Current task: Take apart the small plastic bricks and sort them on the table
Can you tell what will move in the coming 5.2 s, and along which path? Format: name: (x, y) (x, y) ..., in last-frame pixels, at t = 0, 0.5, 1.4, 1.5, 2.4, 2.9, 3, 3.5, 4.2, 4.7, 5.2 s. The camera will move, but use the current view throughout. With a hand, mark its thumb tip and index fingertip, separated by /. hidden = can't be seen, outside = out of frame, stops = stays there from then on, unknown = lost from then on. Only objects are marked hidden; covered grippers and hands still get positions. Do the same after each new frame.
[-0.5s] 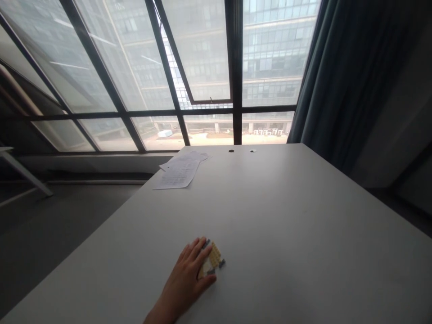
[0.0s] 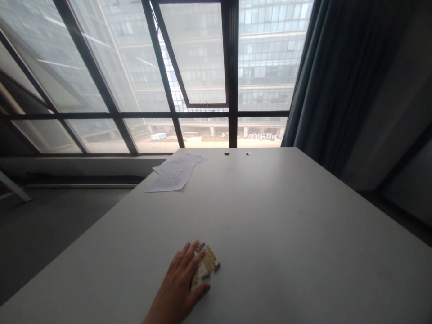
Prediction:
pile of small plastic bricks: (206, 263) (219, 262) (233, 273) (234, 274) (231, 270) (227, 272) (226, 271) (223, 274) (237, 259) (242, 238) (242, 242)
left hand: (206, 284)/(207, 251) (223, 280)/(226, 251) (235, 289)/(238, 260) (235, 286)/(237, 259) (228, 293)/(227, 261) (222, 305)/(222, 268) (220, 303)/(219, 268) (218, 304)/(210, 288) (242, 287)/(244, 247) (246, 246)/(240, 224) (219, 280)/(219, 260)

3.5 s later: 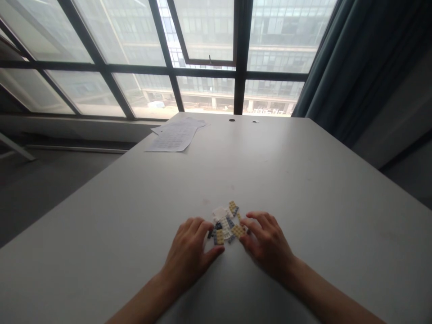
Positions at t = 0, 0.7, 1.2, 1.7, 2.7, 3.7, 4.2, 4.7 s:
pile of small plastic bricks: (226, 224) (240, 214) (246, 196) stops
small black brick with pins: hidden hidden hidden (234, 211) (234, 211) (237, 209) (237, 212) (239, 222)
left hand: (221, 246)/(213, 234) (244, 235)/(247, 203) (249, 202)/(244, 183) (222, 228)/(222, 212) (228, 238)/(233, 216) (232, 211)/(232, 210) (233, 213)/(232, 214) (235, 220)/(235, 223)
right hand: (244, 234)/(241, 223) (242, 221)/(244, 202) (259, 201)/(258, 189) (282, 240)/(277, 225) (261, 241)/(257, 220) (261, 243)/(256, 230) stops

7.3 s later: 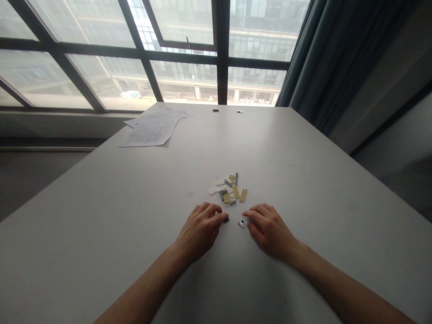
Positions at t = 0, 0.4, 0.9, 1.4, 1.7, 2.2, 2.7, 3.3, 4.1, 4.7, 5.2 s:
small black brick with pins: (226, 220) (230, 224) (229, 225) (228, 224) (227, 224) (226, 223) (228, 221) (229, 222) (225, 219) (218, 217) (217, 217)
left hand: (219, 221)/(229, 218) (224, 223)/(226, 224) (230, 228)/(230, 228) (226, 224)/(226, 229) (229, 228)/(228, 232) (224, 226)/(228, 221) (225, 224)/(226, 224) (228, 226)/(228, 220) (223, 222)/(224, 220) (218, 219)/(218, 217) (218, 220)/(219, 216)
right hand: (248, 222)/(242, 217) (240, 225)/(238, 224) (235, 226)/(234, 225) (235, 226)/(234, 225) (235, 225)/(234, 225) (239, 222)/(235, 223) stops

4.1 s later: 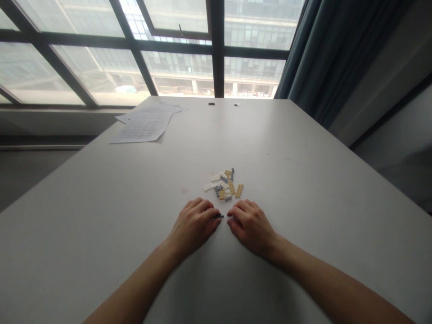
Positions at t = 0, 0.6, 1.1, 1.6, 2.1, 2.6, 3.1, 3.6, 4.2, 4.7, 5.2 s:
small grey and black brick: (232, 217) (234, 216) (234, 216) (234, 216) (234, 216) (234, 217) (234, 217) (233, 217) (236, 213) (239, 211) (240, 212)
left hand: (218, 218)/(219, 217) (212, 216)/(213, 214) (213, 217)/(214, 212) (213, 217)/(214, 213) (213, 217)/(215, 213) (213, 216)/(215, 212) (214, 216)/(215, 212) (214, 216)/(215, 211) (215, 192)/(215, 186) (210, 188)/(213, 185) (213, 188)/(217, 186)
right hand: (230, 220)/(228, 219) (233, 217)/(231, 217) (232, 217)/(231, 218) (231, 217)/(231, 218) (231, 217)/(231, 218) (231, 218)/(231, 218) (230, 218)/(230, 219) (229, 219)/(229, 219) (229, 218)/(229, 219) (234, 212)/(233, 210) (233, 212)/(233, 210)

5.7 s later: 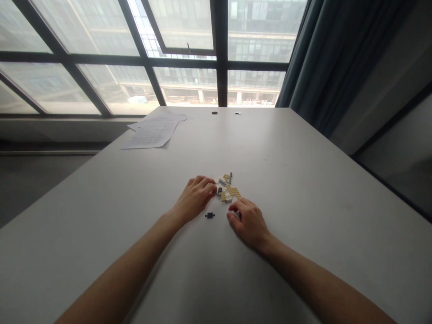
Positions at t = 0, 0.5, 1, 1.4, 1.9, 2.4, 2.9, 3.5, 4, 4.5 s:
thin grey brick plate: (220, 203) (225, 214) (231, 224) (233, 226) (230, 226) stops
left hand: (214, 194)/(216, 194) (217, 218)/(221, 216) (223, 232)/(230, 230) (226, 235)/(230, 229) (222, 232)/(228, 231) (223, 232)/(227, 232) (224, 232)/(227, 232) (223, 227)/(224, 226) stops
right hand: (230, 214)/(230, 214) (229, 222)/(229, 222) (235, 226)/(232, 232) (236, 227)/(232, 233) (234, 229)/(230, 229) (234, 230)/(230, 228) (234, 230)/(230, 228) (235, 228)/(232, 223) (236, 226)/(234, 224) (237, 228)/(234, 227)

